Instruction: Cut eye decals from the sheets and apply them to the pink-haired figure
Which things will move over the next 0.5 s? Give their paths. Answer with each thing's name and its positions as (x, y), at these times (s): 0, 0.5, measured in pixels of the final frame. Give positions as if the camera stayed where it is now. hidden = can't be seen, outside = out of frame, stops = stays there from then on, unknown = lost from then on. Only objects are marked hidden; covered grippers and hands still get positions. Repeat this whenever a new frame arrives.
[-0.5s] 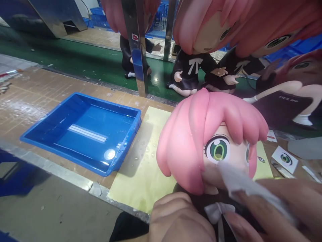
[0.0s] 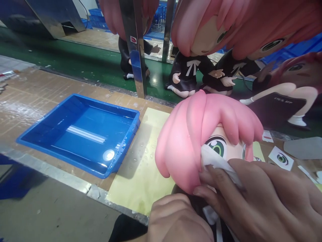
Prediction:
pink-haired figure in black dress: (209, 187) (215, 193)

